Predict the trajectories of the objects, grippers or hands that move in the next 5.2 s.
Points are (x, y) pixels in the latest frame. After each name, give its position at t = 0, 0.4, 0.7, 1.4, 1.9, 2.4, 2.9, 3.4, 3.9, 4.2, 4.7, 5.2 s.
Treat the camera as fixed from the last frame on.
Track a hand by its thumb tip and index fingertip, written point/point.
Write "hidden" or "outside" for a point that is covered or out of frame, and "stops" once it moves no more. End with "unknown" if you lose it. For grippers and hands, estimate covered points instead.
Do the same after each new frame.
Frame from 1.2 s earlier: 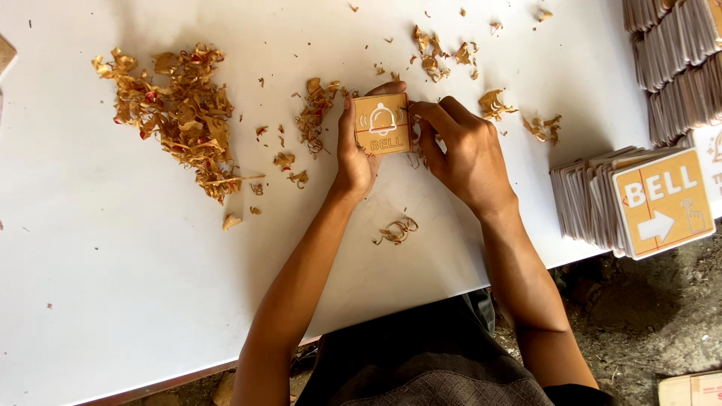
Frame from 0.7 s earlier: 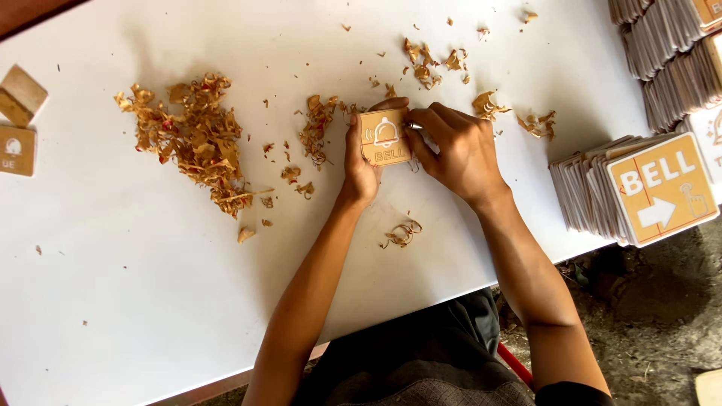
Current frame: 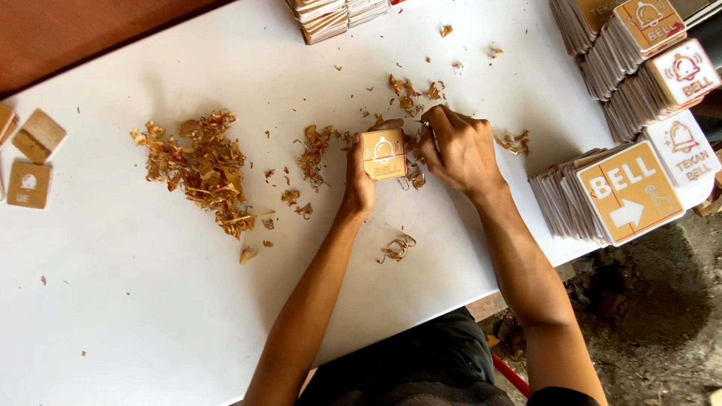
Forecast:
small square bell sign with tan paper covering: (382, 155) (376, 147) (367, 147) (369, 150) (368, 152) (369, 153) (367, 151) (368, 151) (368, 149) (364, 149) (358, 148) (357, 147)
left hand: (355, 133)/(385, 118) (341, 134)/(375, 115) (333, 133)/(367, 113) (336, 135)/(370, 117) (338, 137)/(376, 119) (336, 138)/(373, 120) (335, 136)/(368, 116) (335, 133)/(369, 114) (337, 134)/(373, 115) (329, 134)/(368, 114) (325, 135)/(361, 117) (325, 138)/(358, 124)
right hand: (421, 131)/(428, 132) (411, 140)/(408, 138) (405, 147)/(395, 142) (402, 148)/(391, 144) (402, 151)/(393, 148) (402, 150)/(387, 146) (419, 135)/(403, 125) (395, 161)/(383, 139) (406, 149)/(392, 135) (394, 159)/(381, 157) (382, 168)/(367, 168) (383, 172)/(372, 176)

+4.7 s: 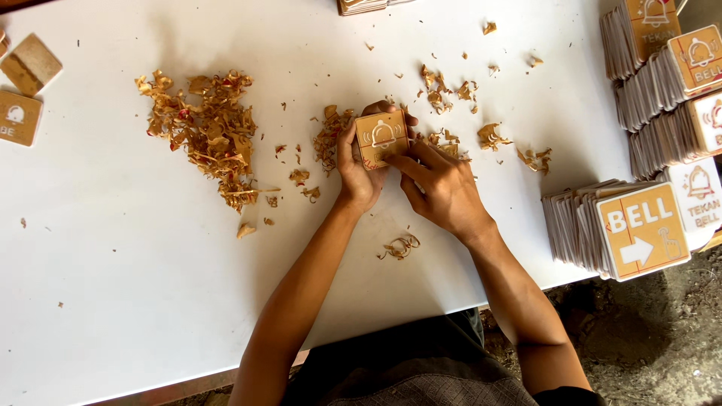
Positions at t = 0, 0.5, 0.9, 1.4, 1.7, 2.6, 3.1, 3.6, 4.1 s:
left hand: (349, 120)/(390, 107) (350, 123)/(386, 114) (348, 123)/(385, 117) (346, 122)/(383, 112) (347, 123)/(385, 111) (344, 126)/(380, 120) (342, 125)/(377, 120) (342, 125)/(376, 119) (339, 124)/(372, 113)
right hand: (405, 166)/(389, 164) (405, 170)/(393, 172) (406, 173)/(390, 170) (419, 163)/(414, 148) (404, 167)/(392, 168) (403, 177)/(389, 175) (398, 177)/(383, 172) stops

